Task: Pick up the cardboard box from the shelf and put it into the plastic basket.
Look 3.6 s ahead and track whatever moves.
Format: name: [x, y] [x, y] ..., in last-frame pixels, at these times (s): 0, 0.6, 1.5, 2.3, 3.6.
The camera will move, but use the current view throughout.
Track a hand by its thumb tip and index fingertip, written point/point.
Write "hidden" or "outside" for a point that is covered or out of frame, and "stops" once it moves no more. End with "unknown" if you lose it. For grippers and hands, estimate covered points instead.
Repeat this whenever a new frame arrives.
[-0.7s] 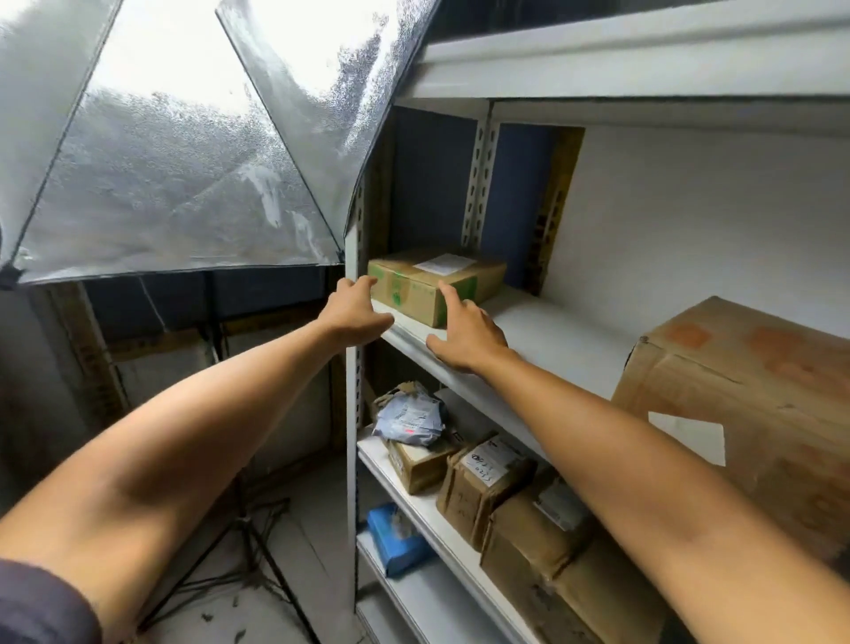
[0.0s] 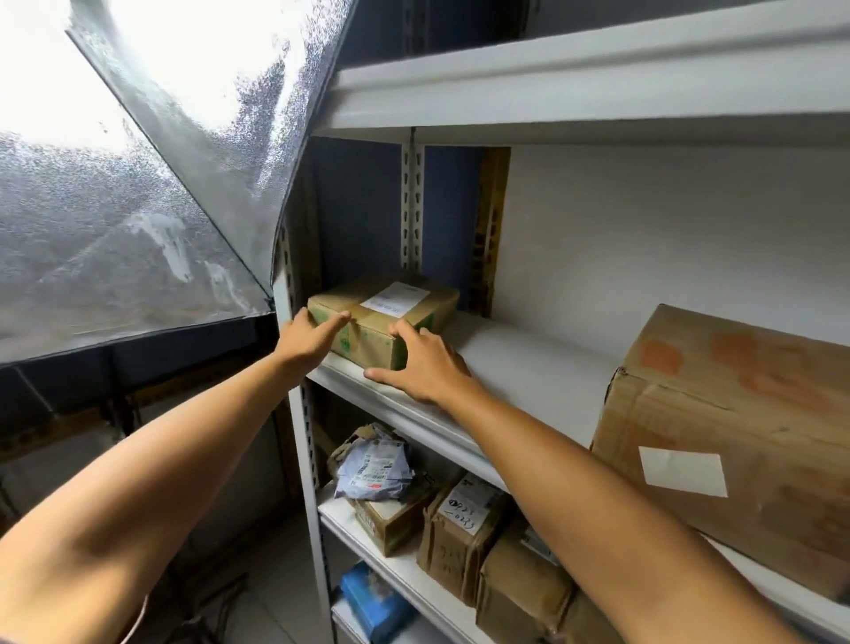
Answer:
small cardboard box with white label and green tape: [382, 319] [384, 352] [313, 606] hidden hidden
left hand: [350, 307]/[326, 318] [341, 349]/[331, 355] outside/[206, 617] unknown
right hand: [365, 373]/[389, 333] [414, 343]/[427, 364] [376, 533]/[393, 472] outside unknown

